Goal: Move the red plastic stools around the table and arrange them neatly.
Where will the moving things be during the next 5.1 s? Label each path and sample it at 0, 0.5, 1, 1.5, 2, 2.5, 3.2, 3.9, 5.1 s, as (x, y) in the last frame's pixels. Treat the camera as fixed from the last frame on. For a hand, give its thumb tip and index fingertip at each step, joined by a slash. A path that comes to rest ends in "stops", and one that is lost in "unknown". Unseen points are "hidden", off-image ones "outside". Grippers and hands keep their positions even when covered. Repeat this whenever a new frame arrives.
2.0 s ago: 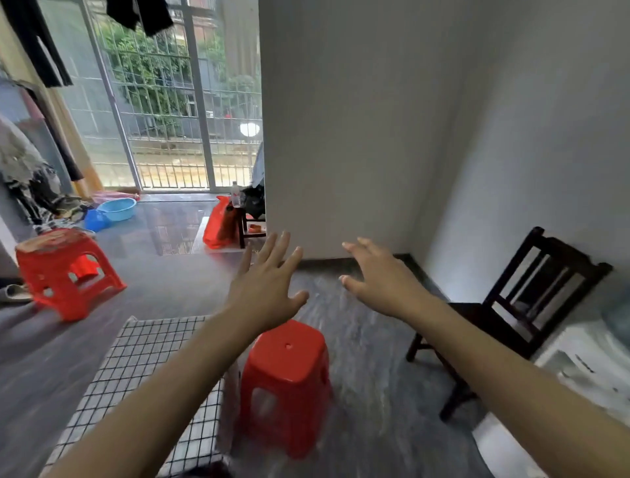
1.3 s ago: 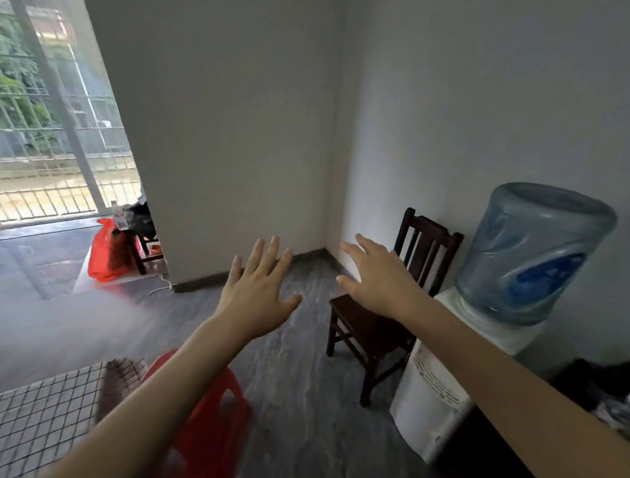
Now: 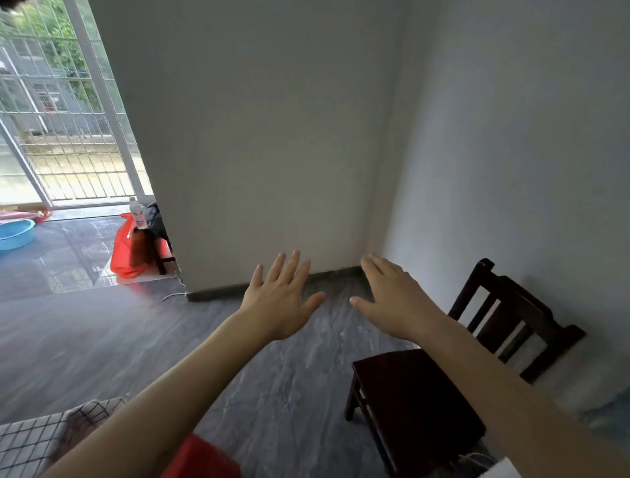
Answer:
left hand: (323, 293)/(307, 256) (310, 242)/(293, 220) (264, 216)/(246, 200) (215, 181)/(202, 167) (202, 165)/(186, 152) (186, 160)/(167, 150) (85, 168)/(60, 162) outside outside
right hand: (350, 293)/(363, 252) (333, 235)/(337, 208) (283, 212)/(281, 188) (231, 178)/(230, 159) (215, 167)/(212, 153) (195, 155)/(185, 139) (97, 166)/(79, 152) (5, 190)/outside outside

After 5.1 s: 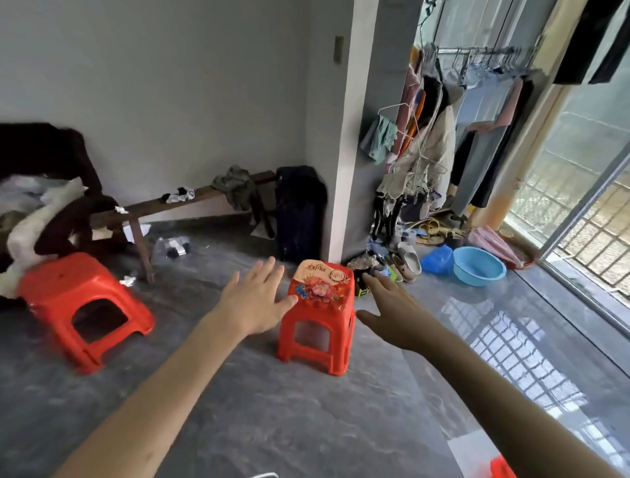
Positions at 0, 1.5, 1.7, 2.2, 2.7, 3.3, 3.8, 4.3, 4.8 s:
red plastic stool with floral seat: (320, 306) (320, 306) (320, 306) (320, 306) (319, 311) (318, 323) (316, 344) (313, 416) outside
left hand: (295, 293)/(282, 259) (344, 197)/(350, 186) (345, 199)/(353, 189) (317, 234)/(335, 232) (287, 272)/(317, 273) (295, 277)/(316, 276) (299, 286)/(310, 294) (305, 322)/(314, 345) (310, 386)/(300, 438)
right hand: (355, 310)/(364, 268) (366, 204)/(379, 190) (365, 213)/(381, 202) (332, 254)/(350, 255) (321, 281)/(339, 282) (323, 284)/(347, 278) (321, 298)/(347, 303) (314, 366)/(343, 390) outside

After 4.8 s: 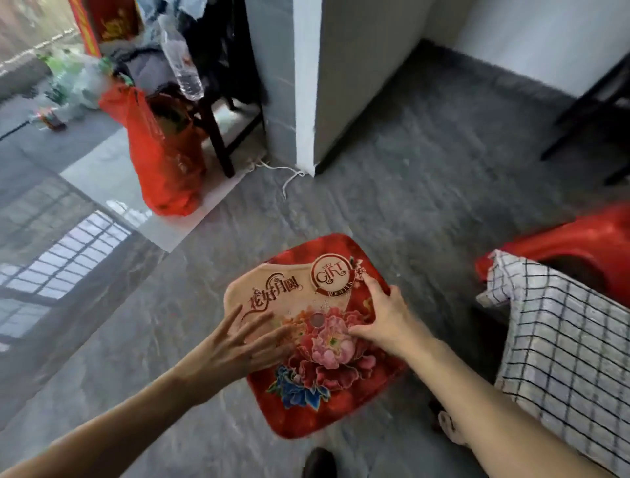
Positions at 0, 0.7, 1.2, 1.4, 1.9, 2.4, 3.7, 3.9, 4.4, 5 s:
red plastic stool with floral seat: (315, 330) (353, 321) (372, 304) (381, 307) (376, 300) (362, 302) stops
left hand: (210, 390)/(282, 341) (347, 302)/(343, 262) (373, 264)/(385, 236) (388, 269)/(400, 244) (414, 253)/(436, 227) outside unknown
right hand: (345, 329)/(366, 271) (395, 318)/(423, 296) (414, 303)/(447, 296) (417, 305)/(454, 303) (466, 291)/(490, 282) outside unknown

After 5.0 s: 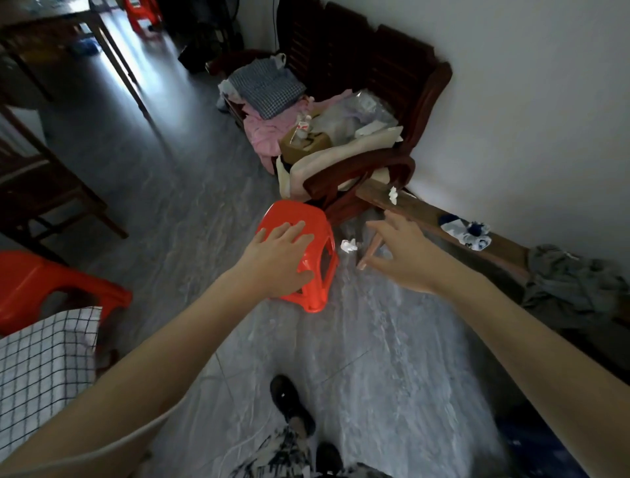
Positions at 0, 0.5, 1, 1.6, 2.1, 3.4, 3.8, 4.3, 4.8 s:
plain red plastic stool: (300, 246) (300, 246) (300, 246) (300, 246) (295, 239) (295, 257) (268, 286) (220, 343) (174, 369)
left hand: (313, 270)/(314, 228) (295, 184)/(290, 159) (286, 178)/(278, 161) (286, 208)/(270, 200) (291, 234)/(272, 233) (291, 258)/(266, 249) (265, 293)/(237, 291) (217, 358)/(182, 366) (176, 378)/(143, 400)
right hand: (366, 257)/(369, 219) (337, 174)/(336, 147) (330, 154)/(324, 138) (315, 186)/(305, 177) (303, 217)/(293, 208) (299, 231)/(285, 223) (261, 260)/(251, 254) (194, 317)/(191, 315) (133, 349)/(137, 349)

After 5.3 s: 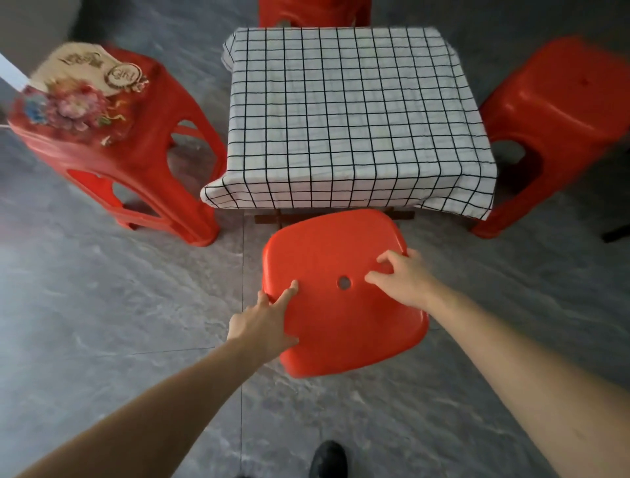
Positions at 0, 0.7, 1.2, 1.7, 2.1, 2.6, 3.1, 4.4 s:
plain red plastic stool: (344, 291) (346, 278) stops
left hand: (300, 337)/(296, 277) (199, 209)/(209, 179) unknown
right hand: (365, 273)/(376, 259) (334, 193)/(346, 147) unknown

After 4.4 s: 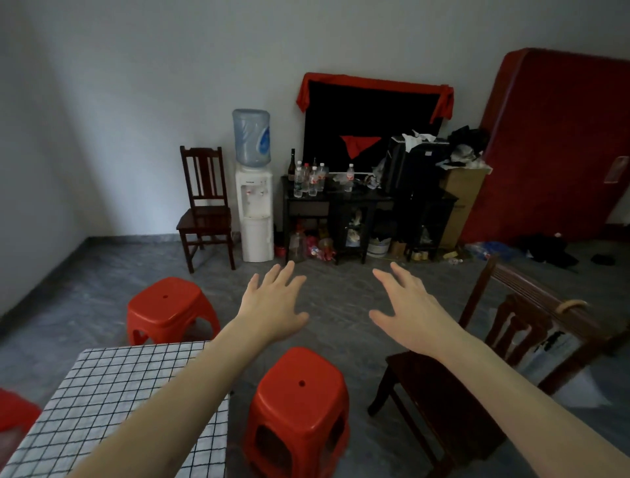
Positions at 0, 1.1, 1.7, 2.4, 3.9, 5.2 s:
left hand: (308, 310)/(305, 270) (283, 347)/(287, 322) (280, 411)/(290, 386) (292, 405)/(286, 370) (290, 400)/(270, 386) (296, 404)/(274, 375)
right hand: (367, 311)/(375, 265) (337, 332)/(338, 306) (322, 392)/(318, 368) (293, 429)/(307, 386) (319, 432)/(307, 386) (330, 402)/(304, 375)

